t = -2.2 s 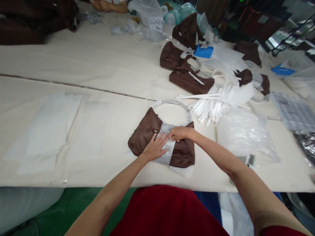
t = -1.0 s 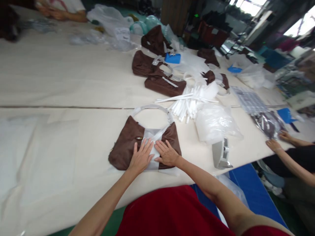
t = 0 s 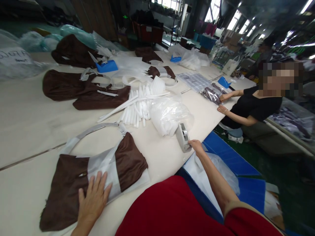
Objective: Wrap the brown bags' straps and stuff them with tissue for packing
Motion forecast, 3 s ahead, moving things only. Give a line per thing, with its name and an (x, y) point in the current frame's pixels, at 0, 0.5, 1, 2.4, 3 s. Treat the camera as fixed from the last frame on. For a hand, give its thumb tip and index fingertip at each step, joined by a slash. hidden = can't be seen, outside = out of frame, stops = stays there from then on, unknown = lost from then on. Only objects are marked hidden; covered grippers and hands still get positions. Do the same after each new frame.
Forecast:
brown handbag with white wrap band: (94, 180) (96, 177) (101, 177) (105, 183) (98, 181)
white tissue band: (104, 172) (104, 171) (107, 173) (112, 182) (107, 178)
piece of clear tape: hidden (193, 145) (197, 164) (96, 173) hidden
left hand: (108, 186)/(106, 172) (108, 186)/(106, 173) (110, 186)/(108, 175) (115, 188)/(111, 177) (111, 189)/(109, 176)
right hand: (188, 141)/(189, 144) (194, 145)/(194, 147) (196, 160)/(199, 163) (97, 173)/(97, 168) (104, 179)/(99, 170)

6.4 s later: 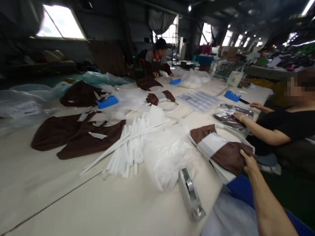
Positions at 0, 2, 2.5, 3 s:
brown shoulder bag with tag: (57, 131) (57, 131) (52, 140) (60, 139)

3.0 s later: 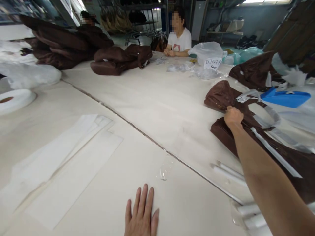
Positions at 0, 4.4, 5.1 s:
brown shoulder bag with tag: (224, 100) outside outside

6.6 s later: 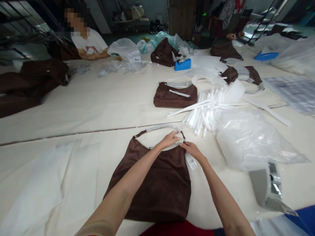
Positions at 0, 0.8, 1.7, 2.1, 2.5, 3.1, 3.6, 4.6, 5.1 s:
brown shoulder bag with tag: (150, 184) (154, 178) (158, 170) (166, 178) (169, 209) (158, 200) (154, 193) (166, 212) (168, 206)
small white foam sheet: hidden hidden hidden hidden (243, 201) (221, 181) (217, 159) (200, 156) (198, 167)
left hand: (181, 139)/(178, 137) (154, 163)/(157, 156) (153, 161)/(154, 154) (168, 157)/(165, 150) (240, 191)/(232, 182) (186, 153)/(186, 152) (183, 144)/(184, 146) (193, 168)/(194, 169) (197, 168)/(190, 173)
right hand: (181, 143)/(183, 148) (183, 184)/(183, 174) (241, 165)/(242, 163) (274, 173)/(267, 174) (266, 192)/(266, 197) (228, 181)/(221, 175) (220, 157)/(218, 155) (197, 153)/(197, 152) (201, 164)/(197, 166)

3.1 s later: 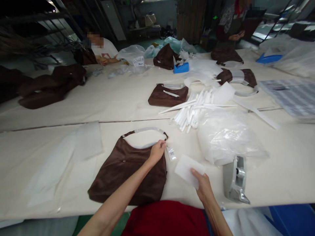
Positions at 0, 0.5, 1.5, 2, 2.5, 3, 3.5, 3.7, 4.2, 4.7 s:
brown shoulder bag with tag: (129, 174) (128, 170) (123, 174) (128, 173) (133, 172) (134, 170) (132, 173) (132, 172) (134, 168) (139, 165)
small white foam sheet: (189, 170) (190, 152) (175, 148) (167, 154) (169, 153) (174, 152) (172, 151) (169, 150) stops
left hand: (165, 145)/(166, 144) (166, 138)/(167, 140) (160, 154)/(164, 156) (165, 155)/(162, 160) (161, 152)/(161, 151) (174, 153)/(171, 149) (171, 153)/(171, 149) (169, 152)/(169, 147) (164, 144)/(168, 147) (169, 144)/(174, 149)
right hand: (193, 170)/(192, 166) (192, 150)/(193, 150) (172, 145)/(173, 145) (168, 152)/(168, 154) (169, 153)/(171, 149) (175, 151)/(176, 148) (178, 152)/(175, 148) (174, 150)/(172, 151) (175, 149)/(173, 152) (170, 148)/(170, 151)

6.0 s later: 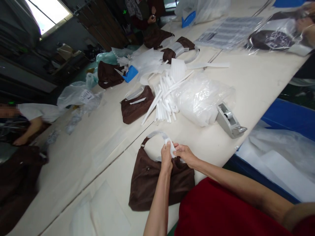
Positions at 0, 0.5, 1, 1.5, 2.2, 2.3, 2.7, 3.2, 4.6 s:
brown shoulder bag with tag: (158, 180) (158, 180) (159, 174) (160, 172) (160, 172) (159, 173) (160, 173) (161, 177) (156, 176)
small white foam sheet: (171, 147) (171, 146) (174, 146) (177, 147) (177, 145) (177, 145) (178, 144) (179, 148) (179, 152)
piece of clear tape: hidden hidden hidden hidden (247, 125) (251, 126) (244, 137) (189, 150) (181, 149)
left hand: (169, 141)/(173, 143) (174, 147)/(175, 150) (177, 147)/(177, 150) (180, 148)/(179, 151) (181, 145)/(180, 149) (181, 145)/(180, 149) (181, 145)/(180, 149) (181, 148)/(181, 151) (179, 150)/(182, 147)
right hand: (173, 152)/(175, 153) (174, 152)/(175, 156) (241, 121)/(239, 123) (236, 122)/(240, 126) (249, 125)/(252, 129) (255, 130)/(260, 136) (250, 137)/(251, 139) (189, 149)/(192, 150) (179, 152)/(180, 148)

